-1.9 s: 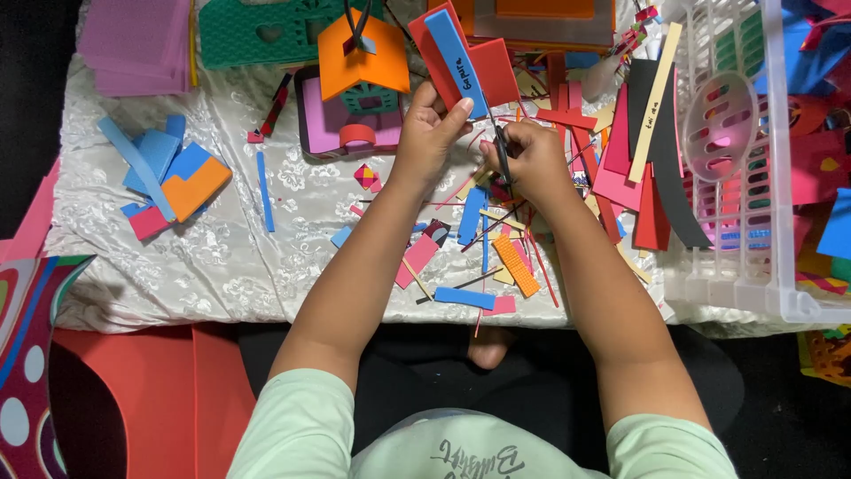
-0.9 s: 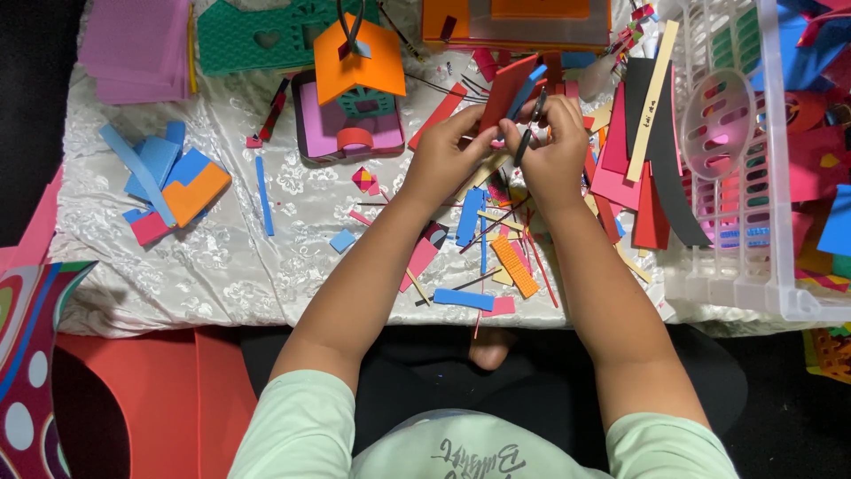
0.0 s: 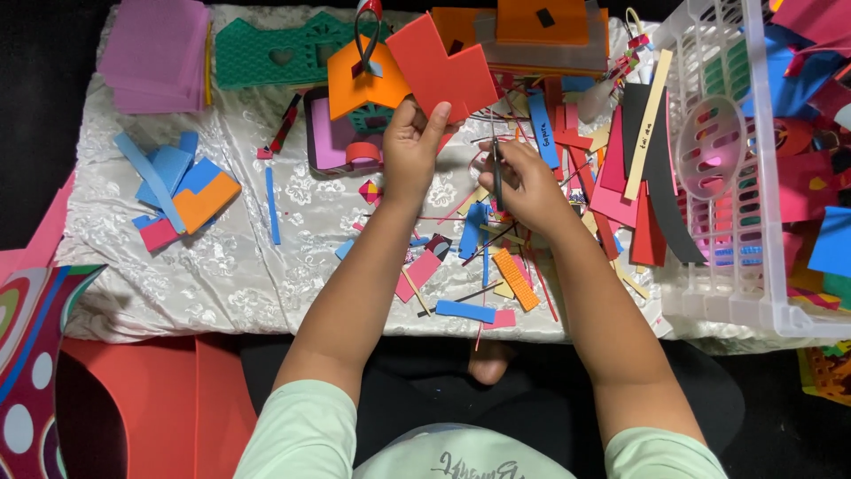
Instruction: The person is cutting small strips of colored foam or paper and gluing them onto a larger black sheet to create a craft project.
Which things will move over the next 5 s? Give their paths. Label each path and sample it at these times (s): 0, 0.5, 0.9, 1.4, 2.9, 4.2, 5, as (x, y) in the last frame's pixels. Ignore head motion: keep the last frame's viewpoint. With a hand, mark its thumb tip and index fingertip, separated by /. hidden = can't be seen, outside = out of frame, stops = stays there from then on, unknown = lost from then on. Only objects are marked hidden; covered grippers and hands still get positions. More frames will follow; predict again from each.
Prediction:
black-handled scissors: (496, 154) (486, 160) (486, 158) (489, 155) (498, 159) (496, 169) (503, 174)
red foam piece: (439, 73) (457, 78) (465, 84) (466, 87) (475, 96) (461, 117) (472, 128)
small red foam rectangle: hidden hidden hidden hidden (510, 111) (502, 127) (511, 138)
left hand: (445, 104)/(445, 104) (461, 108)/(458, 115) (463, 113)/(463, 115) (469, 117)/(466, 120) (482, 129)/(479, 128) (457, 120)/(462, 128) (476, 130)/(471, 146)
right hand: (474, 177)/(479, 150) (474, 174)/(469, 180) (479, 170)/(468, 181) (471, 165)/(475, 174) (477, 158)/(479, 175) (479, 180)/(487, 179) (484, 183)/(487, 159)

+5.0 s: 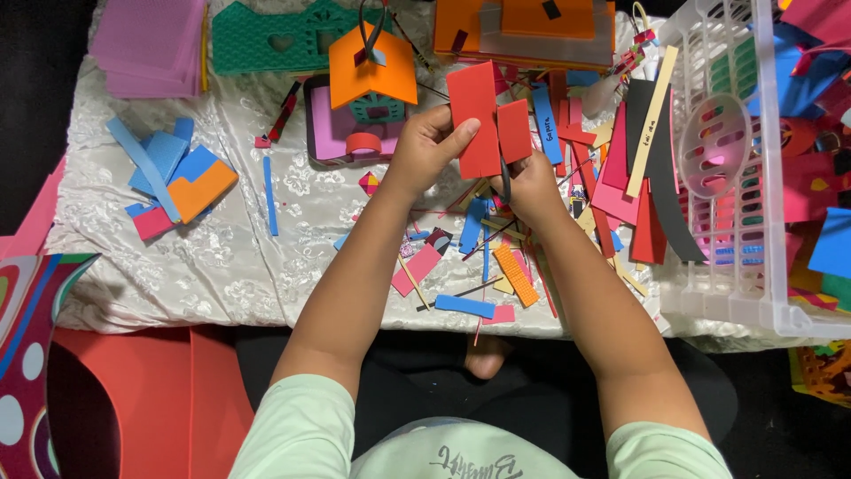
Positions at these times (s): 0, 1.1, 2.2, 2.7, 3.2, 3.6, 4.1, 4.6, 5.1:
black-handled scissors: (504, 168) (509, 169) (512, 174) (512, 174) (518, 174) (552, 118) (512, 148) (526, 140) (518, 141)
red foam piece: (475, 120) (482, 131) (489, 142) (490, 145) (496, 151) (494, 141) (481, 118) (503, 106) (478, 79)
small red foam rectangle: (515, 130) (523, 141) (526, 142) (525, 143) (529, 143) (566, 120) (558, 147) stops
left hand: (480, 122)/(474, 139) (483, 134)/(484, 141) (492, 145)/(490, 151) (492, 146)/(489, 155) (496, 154)/(496, 159) (500, 142)/(504, 147) (481, 124)/(484, 127) (484, 137)/(486, 139) (472, 117)/(475, 119)
right hand: (484, 177)/(487, 152) (482, 162)/(495, 156) (487, 162)/(494, 145) (485, 164)/(497, 149) (485, 161)/(499, 146) (531, 126)/(518, 135) (482, 162)/(494, 156) (494, 142)/(507, 141) (495, 160)/(505, 124)

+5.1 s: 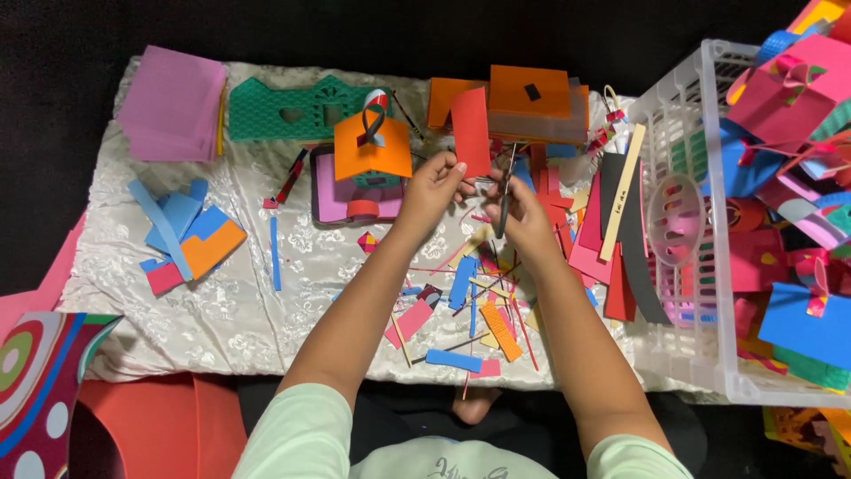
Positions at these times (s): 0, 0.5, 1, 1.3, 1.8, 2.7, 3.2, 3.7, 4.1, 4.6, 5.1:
black-handled scissors: (505, 190) (484, 212) (484, 212) (482, 216) (483, 217) (478, 224) stops
red foam piece: (469, 133) (458, 133) (460, 134) (471, 145) (470, 154) (463, 161) (466, 162) (462, 158) (459, 158) (459, 158) (467, 165)
left hand: (463, 166)/(466, 167) (455, 168)/(456, 173) (455, 168)/(457, 173) (467, 179)/(464, 187) (468, 184)/(466, 196) (462, 177)/(461, 197) (464, 178)/(452, 202) (461, 174)/(449, 200) (460, 174)/(450, 199) (462, 173)/(452, 199) (466, 180)/(457, 202)
right hand: (484, 207)/(494, 174) (488, 215)/(481, 230) (482, 216)/(483, 232) (478, 220)/(468, 224) (484, 222)/(470, 227) (479, 228)/(465, 241) (471, 236)/(466, 239) (469, 239)/(470, 245) stops

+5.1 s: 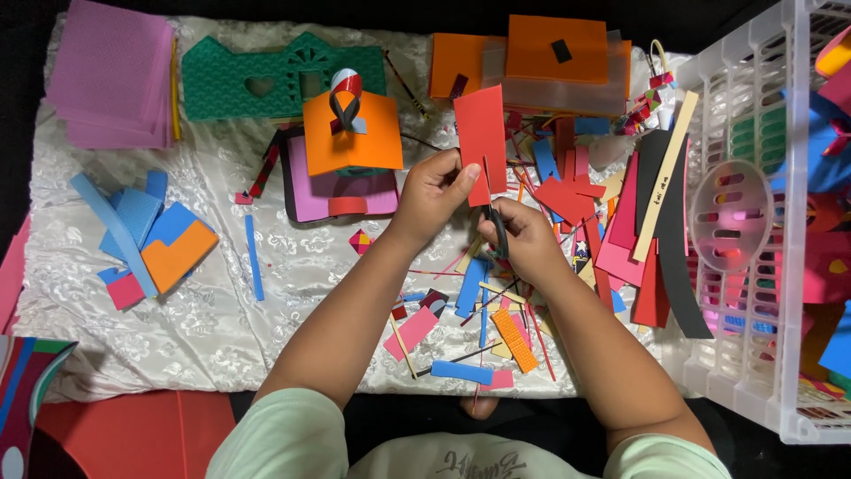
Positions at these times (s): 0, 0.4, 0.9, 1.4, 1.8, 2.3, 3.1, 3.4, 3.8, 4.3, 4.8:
red foam piece: (481, 144) (482, 142) (480, 150) (474, 154) (476, 157) (476, 159) (486, 176) (475, 180) stops
left hand: (479, 166)/(466, 193) (480, 165)/(468, 193) (472, 166)/(472, 192) (467, 157)/(464, 187) (472, 158)/(468, 187) (469, 160)/(466, 187) (486, 178)/(469, 205) (465, 156)/(472, 179) (470, 153)/(464, 185) stops
right hand: (479, 223)/(481, 232) (477, 222)/(481, 230) (480, 221)/(483, 228) (478, 225)/(481, 231) (480, 224)/(483, 233) (476, 226)/(481, 235) (484, 223)/(483, 213) (478, 227)/(480, 224) stops

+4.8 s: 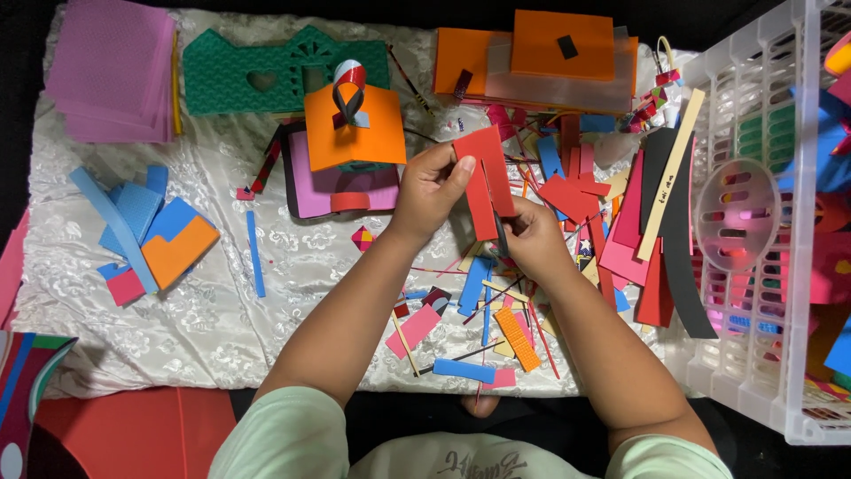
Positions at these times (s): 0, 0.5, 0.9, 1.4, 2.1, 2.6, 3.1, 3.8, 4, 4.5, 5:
black-handled scissors: (497, 221) (504, 223) (501, 220) (497, 221) (508, 223) (503, 225) (505, 227) (523, 196) (587, 171) (592, 116) (595, 161)
red foam piece: (481, 182) (489, 199) (485, 196) (478, 201) (492, 216) (486, 219) (490, 218) (471, 212) (472, 208) (469, 196) hidden
narrow red foam strip: hidden (509, 183) (506, 182) (500, 187) (512, 194) (506, 197) (509, 196) (536, 208) (545, 224) (543, 209) (543, 209)
left hand: (475, 155)/(467, 187) (488, 172)/(472, 198) (484, 168)/(476, 195) (474, 156)/(476, 176) (480, 166)/(480, 191) (481, 168)/(471, 196) (484, 169)/(477, 194) (459, 165)/(473, 190) (488, 174)/(471, 191) (469, 159)/(476, 172) (536, 182)/(529, 161)
right hand: (490, 226)/(484, 227) (480, 227)/(486, 223) (479, 219)/(485, 222) (479, 222)/(483, 224) (478, 219)/(488, 223) (484, 228)/(481, 221) (482, 231)/(484, 219) (500, 200)/(511, 203) (564, 166)/(555, 174) (542, 128)/(587, 70) (572, 184)/(634, 147)

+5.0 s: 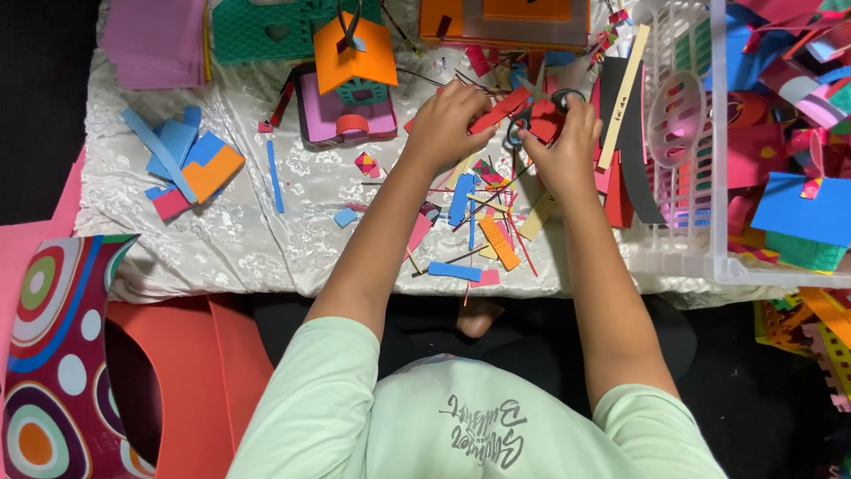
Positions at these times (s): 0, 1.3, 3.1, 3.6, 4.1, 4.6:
black-handled scissors: (535, 109) (554, 100) stops
large black sheet with colorful circle-patterned side: (64, 349) (64, 349) hidden (647, 295) (411, 205) (371, 181)
left hand: (491, 131)/(483, 112) (482, 136)/(471, 92) outside (482, 300)/(545, 305) (552, 207)/(547, 144) (331, 161)/(277, 127)
right hand: (522, 135)/(563, 96) (539, 124)/(553, 88) (557, 132)/(562, 108) (615, 129)/(630, 107) (668, 236)/(627, 198) (653, 215)/(655, 200)

